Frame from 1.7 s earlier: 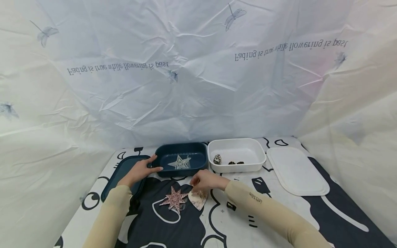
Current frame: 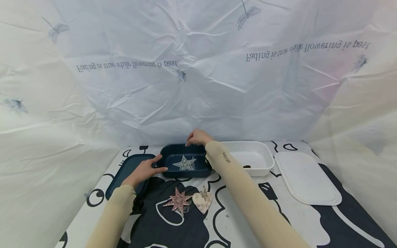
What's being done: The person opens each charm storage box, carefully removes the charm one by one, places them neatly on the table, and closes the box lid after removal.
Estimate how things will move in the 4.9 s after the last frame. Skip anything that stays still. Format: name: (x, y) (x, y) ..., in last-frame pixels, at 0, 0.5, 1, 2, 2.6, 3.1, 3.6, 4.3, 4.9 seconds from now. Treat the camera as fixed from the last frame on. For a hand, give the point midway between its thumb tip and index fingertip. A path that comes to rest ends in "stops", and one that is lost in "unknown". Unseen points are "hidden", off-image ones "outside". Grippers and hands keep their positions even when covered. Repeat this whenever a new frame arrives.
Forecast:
white openwork star charm: (185, 164) (185, 164) (185, 164) (184, 162) (183, 163) (183, 162) (184, 159) (181, 150) (186, 145)
right hand: (187, 144) (188, 153) (191, 159) (194, 168) (193, 168) (197, 163) (193, 158) (190, 149) (197, 145)

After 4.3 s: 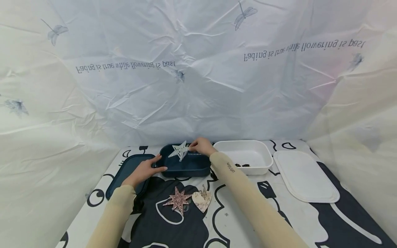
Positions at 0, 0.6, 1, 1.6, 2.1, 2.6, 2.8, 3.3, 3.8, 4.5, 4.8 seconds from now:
white openwork star charm: (180, 150) (185, 145) (193, 144) (204, 150) (215, 163) (223, 179) (225, 187) (227, 195) stops
right hand: (189, 149) (196, 145) (205, 145) (219, 149) (230, 161) (238, 178) (238, 184) (239, 190) stops

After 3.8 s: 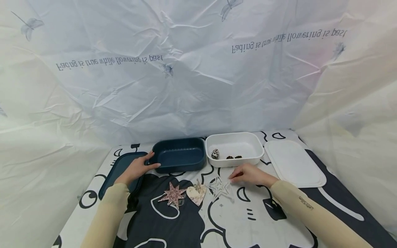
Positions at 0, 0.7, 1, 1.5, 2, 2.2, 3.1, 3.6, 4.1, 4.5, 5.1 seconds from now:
right hand: (231, 182) (230, 184) (231, 184) (232, 184) (231, 182) (232, 179) (237, 152) (236, 144) (229, 133) (220, 130) (213, 137)

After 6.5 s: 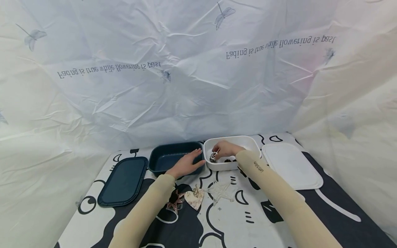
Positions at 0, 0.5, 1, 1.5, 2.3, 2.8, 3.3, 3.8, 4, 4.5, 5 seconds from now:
white-tipped pinecone charm: (213, 157) (212, 158) (212, 158) (212, 157) (219, 143) (228, 134) (239, 139) (240, 162) (241, 171) (240, 185) (240, 188)
right hand: (215, 156) (213, 159) (211, 159) (212, 158) (218, 143) (229, 134) (239, 140) (241, 164) (241, 173) (240, 186) (240, 191)

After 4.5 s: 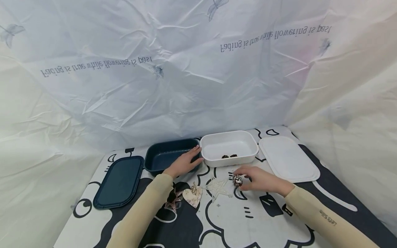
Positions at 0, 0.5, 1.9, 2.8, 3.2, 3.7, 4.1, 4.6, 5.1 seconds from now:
right hand: (238, 183) (238, 188) (238, 183) (239, 143) (230, 135) (221, 134) (220, 136) (225, 145) (227, 152)

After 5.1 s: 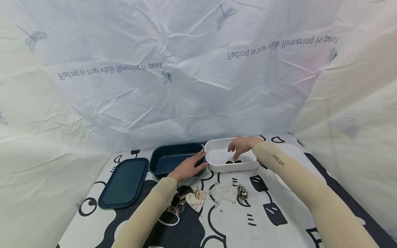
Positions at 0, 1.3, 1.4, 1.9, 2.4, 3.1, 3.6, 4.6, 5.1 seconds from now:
brown pinecone charm: (229, 162) (223, 159) (224, 157) (227, 148) (232, 142) (249, 147) (254, 166) (255, 191) (256, 191)
right hand: (232, 157) (224, 162) (224, 160) (227, 148) (235, 141) (252, 147) (257, 165) (255, 189) (256, 188)

